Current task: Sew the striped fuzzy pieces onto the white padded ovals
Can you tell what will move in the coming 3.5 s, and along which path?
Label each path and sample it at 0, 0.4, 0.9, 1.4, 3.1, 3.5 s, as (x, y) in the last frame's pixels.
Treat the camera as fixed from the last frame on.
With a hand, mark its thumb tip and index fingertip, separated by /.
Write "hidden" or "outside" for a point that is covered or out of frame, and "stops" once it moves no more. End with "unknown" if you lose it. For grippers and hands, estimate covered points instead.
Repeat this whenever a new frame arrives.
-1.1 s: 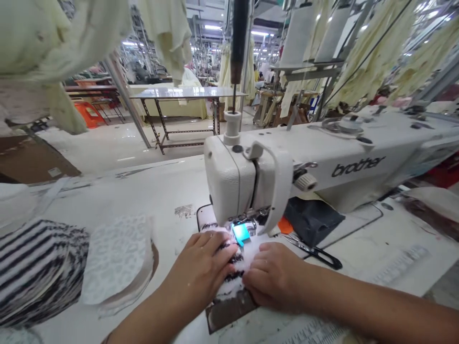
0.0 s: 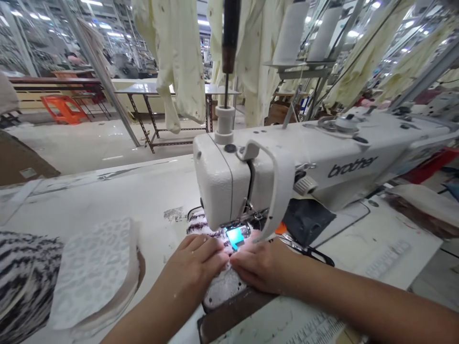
sewn striped and white pad: (212, 234) (210, 231) (208, 229) (203, 228) outside outside
left hand: (226, 262)/(233, 259) (222, 254)/(234, 247) (220, 254)/(232, 248) (219, 241)/(219, 242) outside/(182, 313) (188, 340)/(189, 335)
right hand: (236, 264)/(245, 270) (238, 258)/(244, 262) (239, 255)/(243, 261) (236, 255)/(231, 253) unknown

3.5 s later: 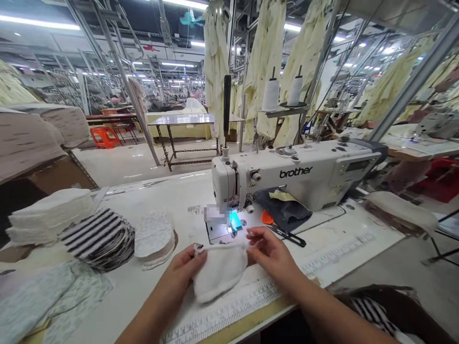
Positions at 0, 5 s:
sewn striped and white pad: (219, 269) (244, 297)
left hand: (209, 248)/(209, 255) (220, 282)/(223, 270)
right hand: (247, 252)/(249, 238) (251, 295)/(246, 282)

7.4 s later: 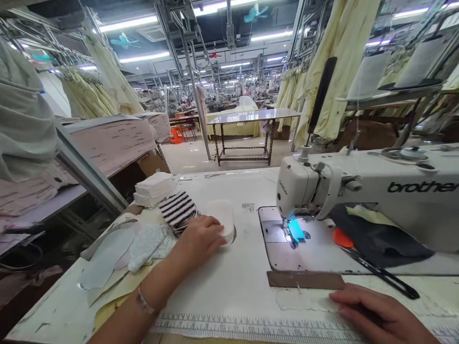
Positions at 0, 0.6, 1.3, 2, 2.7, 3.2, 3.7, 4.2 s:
white padded oval: (219, 216) (270, 254) (275, 280) (281, 284) (289, 270) hidden hidden hidden
striped fuzzy oval piece: (176, 207) (176, 207) (178, 205) (253, 245) (269, 275) (277, 275) (273, 275) (273, 274)
left hand: (219, 235)/(223, 233) (264, 252)/(264, 251) (189, 215)/(187, 218) (261, 266)/(262, 270) (257, 245)/(258, 247) (269, 241)/(275, 242) (266, 240)/(270, 242) (266, 239)/(269, 242)
right hand: (336, 306)/(329, 301) (341, 312)/(326, 299) (299, 313)/(283, 296) (312, 313)/(298, 303) (302, 292)/(294, 297) (311, 303)/(303, 309) (301, 305)/(294, 308) (297, 301)/(294, 306)

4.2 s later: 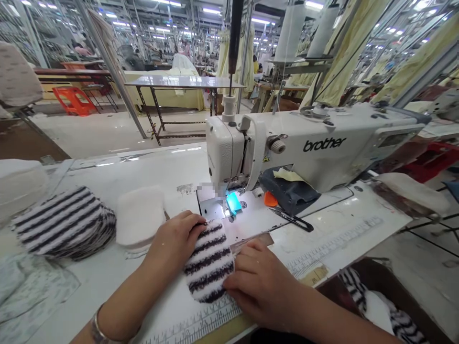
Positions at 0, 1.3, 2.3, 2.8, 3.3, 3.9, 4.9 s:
striped fuzzy oval piece: (209, 261) (209, 256) (225, 231) (227, 226) (219, 205) stops
left hand: (202, 224)/(206, 225) (203, 221)/(207, 223) (227, 217)/(232, 213) (231, 223)/(236, 223) (226, 210)/(226, 214) (224, 211)/(224, 216) (209, 207)/(213, 213)
right hand: (232, 283)/(229, 289) (230, 286)/(225, 285) (242, 252)/(236, 255) (242, 252)/(241, 255) (234, 230)/(228, 226) (232, 221)/(229, 218) (240, 213)/(236, 216)

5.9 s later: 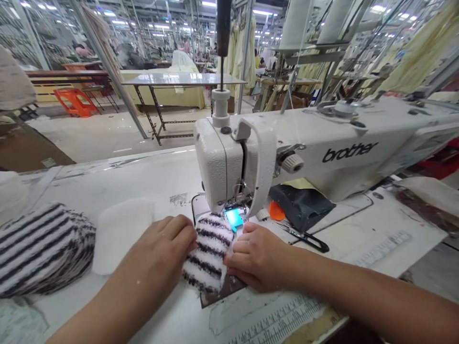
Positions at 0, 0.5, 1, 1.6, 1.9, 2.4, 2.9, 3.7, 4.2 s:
striped fuzzy oval piece: (209, 251) (213, 255) (218, 251) (218, 246) (216, 238) (217, 230) (219, 235) (213, 220) (208, 211)
left hand: (192, 241)/(197, 248) (215, 246)/(228, 237) (218, 240)/(228, 231) (216, 239)/(224, 237) (222, 264)/(227, 266) (226, 259)/(227, 265) (222, 250)/(233, 240) (225, 241)/(229, 244) (224, 229)/(226, 231)
right hand: (230, 269)/(234, 267) (232, 271)/(231, 266) (234, 257)/(236, 258) (235, 263)/(238, 264) (235, 275)/(241, 274) (233, 267)/(231, 254) (234, 265)/(241, 268) (234, 243)/(240, 248) (234, 237)/(231, 237)

